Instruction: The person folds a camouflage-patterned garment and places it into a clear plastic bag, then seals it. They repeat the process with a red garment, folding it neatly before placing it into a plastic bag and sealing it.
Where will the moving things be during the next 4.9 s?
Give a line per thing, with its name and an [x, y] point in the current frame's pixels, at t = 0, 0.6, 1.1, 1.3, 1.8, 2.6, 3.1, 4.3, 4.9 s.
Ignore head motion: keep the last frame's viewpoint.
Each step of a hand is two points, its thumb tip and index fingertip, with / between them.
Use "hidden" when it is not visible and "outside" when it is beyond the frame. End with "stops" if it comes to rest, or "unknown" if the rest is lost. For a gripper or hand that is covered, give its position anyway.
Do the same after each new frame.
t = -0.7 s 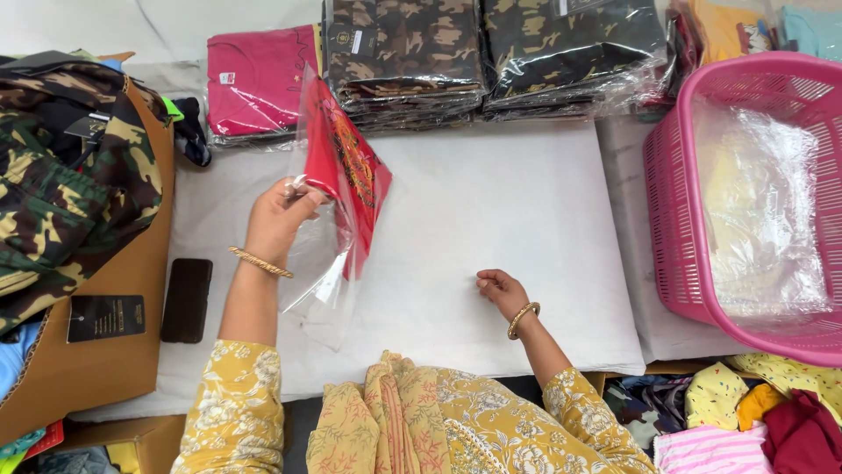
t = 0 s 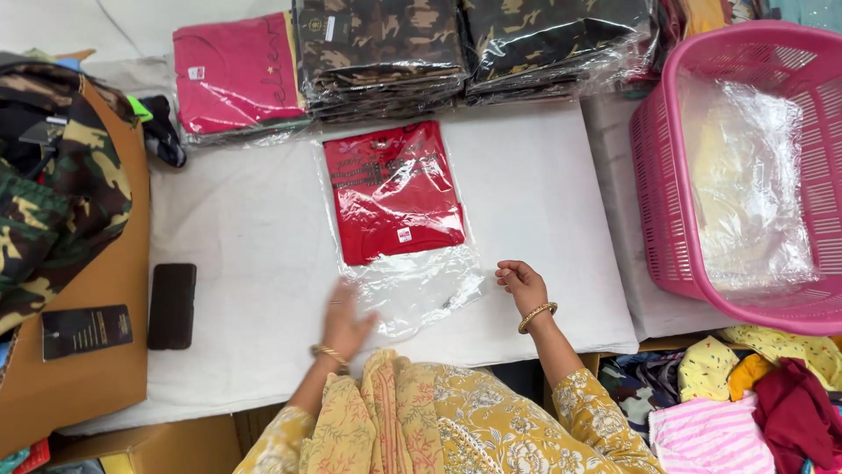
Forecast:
red printed T-shirt: [392, 192] [392, 192] [397, 199] [395, 203] [380, 212] [386, 216] [459, 184] [421, 226] [435, 230]
clear plastic bag: [399, 224] [400, 221] [408, 226] [416, 233] [413, 245] [421, 249] [482, 215] [458, 257] [451, 262]
left hand: [373, 315]/[359, 281] [410, 287]/[412, 276] [411, 300]/[409, 277] [378, 279]/[362, 264] [388, 272]/[377, 255] [389, 272]/[392, 252] [432, 272]/[433, 261] [415, 274]/[416, 278] [403, 276]/[405, 279]
right hand: [504, 270]/[498, 265] [428, 319]/[418, 299] [439, 223]/[460, 200] [445, 217]/[461, 206] [431, 223]/[452, 195] [402, 240]/[406, 236] [475, 212]/[470, 189] [442, 249]/[441, 239] [458, 242]/[461, 225]

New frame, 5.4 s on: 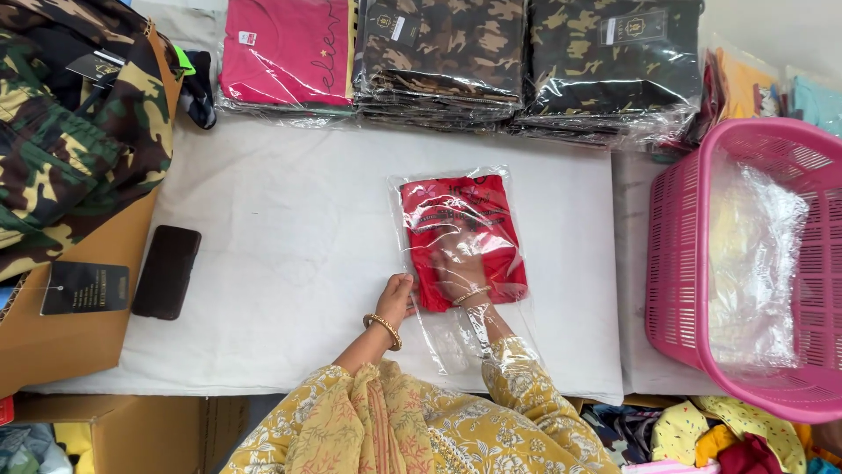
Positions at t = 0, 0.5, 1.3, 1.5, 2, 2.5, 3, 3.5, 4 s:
red printed T-shirt: [462, 240] [460, 240] [448, 238] [452, 229] [453, 224] [451, 228] [446, 210] [449, 205] [398, 159]
clear plastic bag: [466, 270] [465, 270] [454, 266] [459, 257] [464, 259] [461, 260] [454, 245] [458, 239] [393, 191]
left hand: [410, 277]/[413, 278] [395, 273]/[406, 274] [414, 291]/[414, 286] [415, 287]/[414, 283] [418, 289]/[421, 290] [413, 294]/[413, 289] [413, 302]/[419, 295] [421, 264]/[410, 258] [472, 238]/[478, 203]
right hand: [439, 251]/[449, 233] [417, 258]/[422, 247] [450, 219]/[462, 196] [445, 205]/[466, 181] [462, 262]/[486, 233] [465, 278]/[483, 247] [440, 277]/[443, 253] [476, 391]/[465, 373] [546, 314]/[535, 308]

